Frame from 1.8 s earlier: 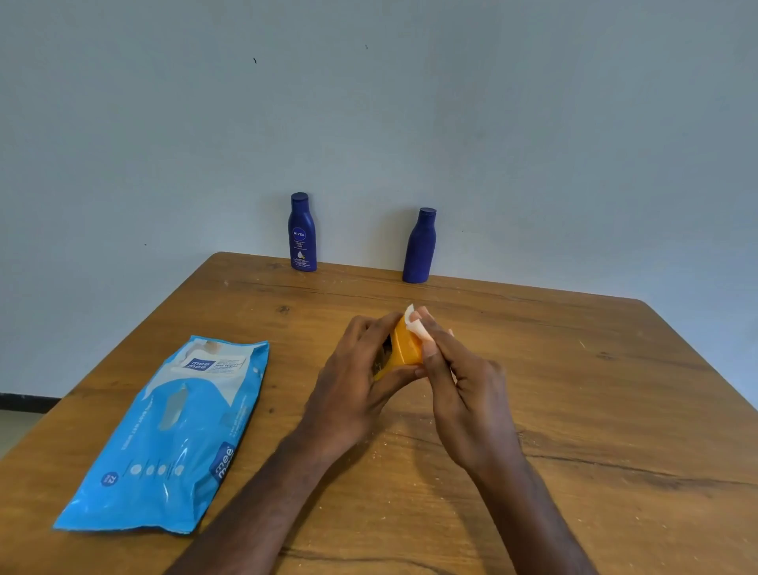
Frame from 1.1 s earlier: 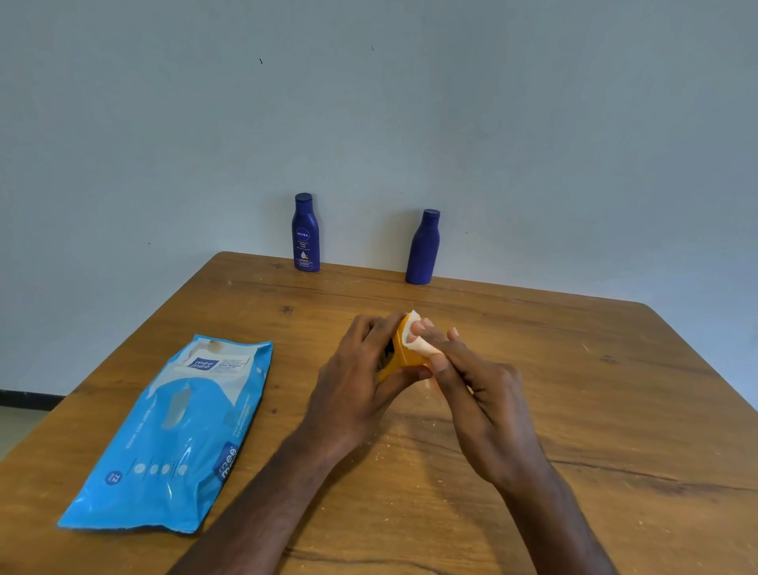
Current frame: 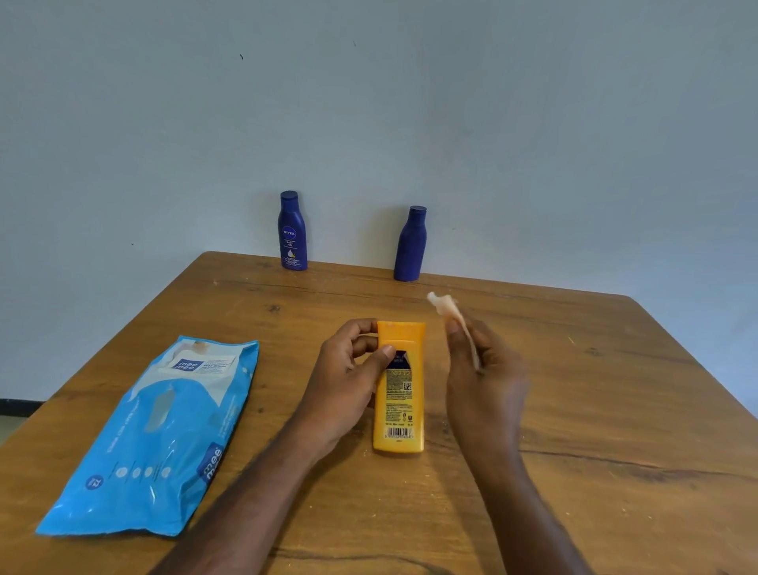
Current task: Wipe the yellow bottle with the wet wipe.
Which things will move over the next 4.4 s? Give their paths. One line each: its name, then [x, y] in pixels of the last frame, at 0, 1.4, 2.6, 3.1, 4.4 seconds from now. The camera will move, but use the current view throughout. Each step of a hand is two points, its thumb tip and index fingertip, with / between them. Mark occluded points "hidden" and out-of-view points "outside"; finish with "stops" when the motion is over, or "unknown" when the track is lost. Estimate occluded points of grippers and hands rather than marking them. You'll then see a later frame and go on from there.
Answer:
yellow lotion bottle: [399, 387] [379, 388] [367, 355] [360, 351] [332, 332]
orange-stained wet wipe: [457, 326] [390, 319] [366, 339] [446, 359] [352, 332]
left hand: [388, 343]/[388, 322] [386, 349]/[383, 310] [356, 317]/[363, 307] [340, 316]/[365, 317] [316, 311]/[350, 325]
right hand: [454, 326]/[453, 299] [387, 354]/[381, 315] [386, 377]/[366, 341] [474, 337]/[447, 338] [357, 382]/[347, 335]

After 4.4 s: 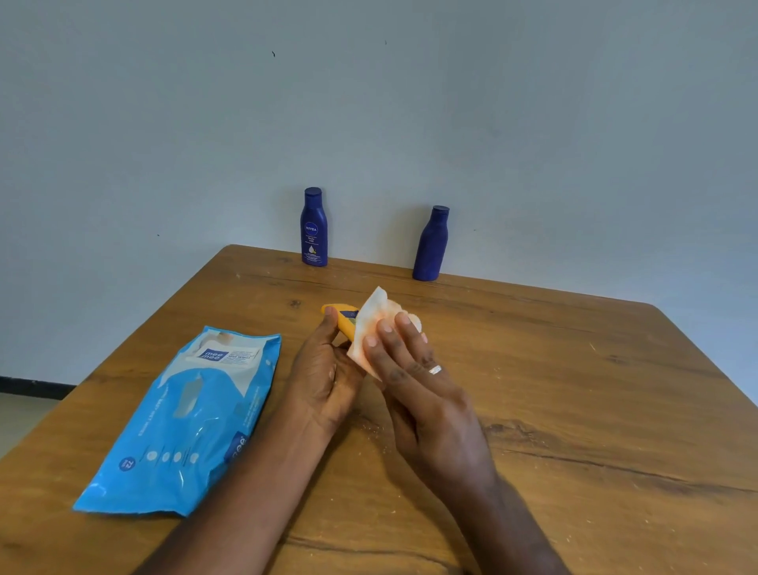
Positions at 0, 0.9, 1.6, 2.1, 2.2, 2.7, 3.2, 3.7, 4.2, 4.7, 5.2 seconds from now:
yellow lotion bottle: [355, 328] [363, 326] [376, 329] [422, 320] [413, 324] [386, 324] [417, 369] [397, 335] [421, 357] [429, 352] [431, 352]
orange-stained wet wipe: [379, 330] [393, 317] [419, 324] [455, 374] [448, 378] [485, 340] [441, 314] [385, 345] [458, 319] [479, 334] [478, 333]
left hand: [341, 307]/[372, 323] [337, 313]/[360, 320] [352, 316]/[367, 331] [402, 328]/[392, 302] [422, 345]/[402, 293] [385, 317]/[393, 300] [412, 341]/[446, 350] [379, 322]/[407, 333] [401, 335]/[436, 339] [422, 357]/[437, 322] [423, 356]/[436, 318]
right hand: [383, 379]/[374, 333] [391, 375]/[386, 319] [396, 364]/[427, 313] [468, 343]/[461, 339] [462, 346]/[453, 343] [500, 337]/[495, 316] [431, 351]/[447, 301] [391, 387]/[376, 336] [455, 340]/[465, 299] [491, 338]/[464, 334] [492, 334]/[462, 337]

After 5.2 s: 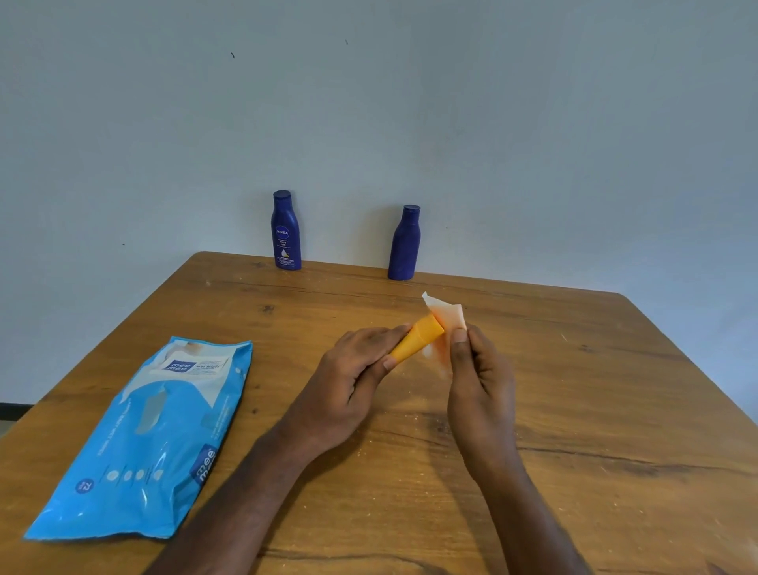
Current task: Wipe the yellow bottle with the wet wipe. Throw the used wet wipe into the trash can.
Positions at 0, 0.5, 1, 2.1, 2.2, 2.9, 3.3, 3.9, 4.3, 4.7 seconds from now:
yellow lotion bottle: [400, 351] [388, 340] [398, 362] [378, 358] [379, 359] [362, 341] [354, 341] [412, 311] [515, 273] [559, 260]
orange-stained wet wipe: [445, 330] [452, 339] [446, 345] [397, 315] [389, 317] [398, 367] [437, 353] [477, 345] [571, 297] [615, 277]
left hand: [393, 355]/[405, 317] [379, 345]/[392, 315] [386, 334]/[412, 346] [369, 336]/[399, 340] [371, 338]/[402, 339] [355, 328]/[373, 335] [352, 334]/[356, 329] [413, 307]/[403, 289] [512, 273]/[504, 255] [554, 261]/[546, 244]
right hand: [459, 330]/[430, 335] [483, 330]/[462, 316] [469, 331]/[441, 320] [395, 345]/[394, 305] [387, 351]/[386, 309] [423, 348]/[396, 370] [465, 337]/[440, 327] [509, 330]/[489, 324] [601, 281]/[583, 278] [641, 261]/[624, 259]

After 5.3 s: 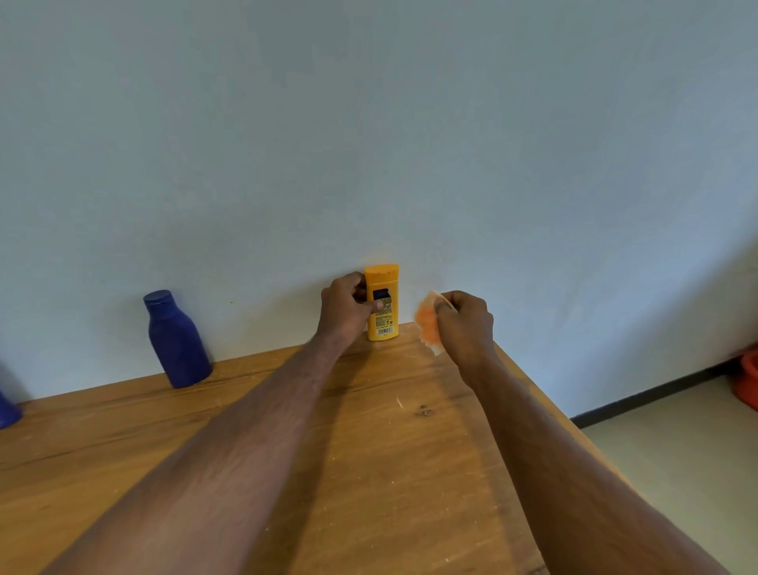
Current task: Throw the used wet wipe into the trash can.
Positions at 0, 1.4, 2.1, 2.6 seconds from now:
orange-stained wet wipe: [430, 321] [298, 380] outside hidden
left hand: [381, 304]/[371, 285] [220, 401]/[199, 407] outside unknown
right hand: [444, 298]/[436, 297] [317, 330]/[298, 340] outside unknown

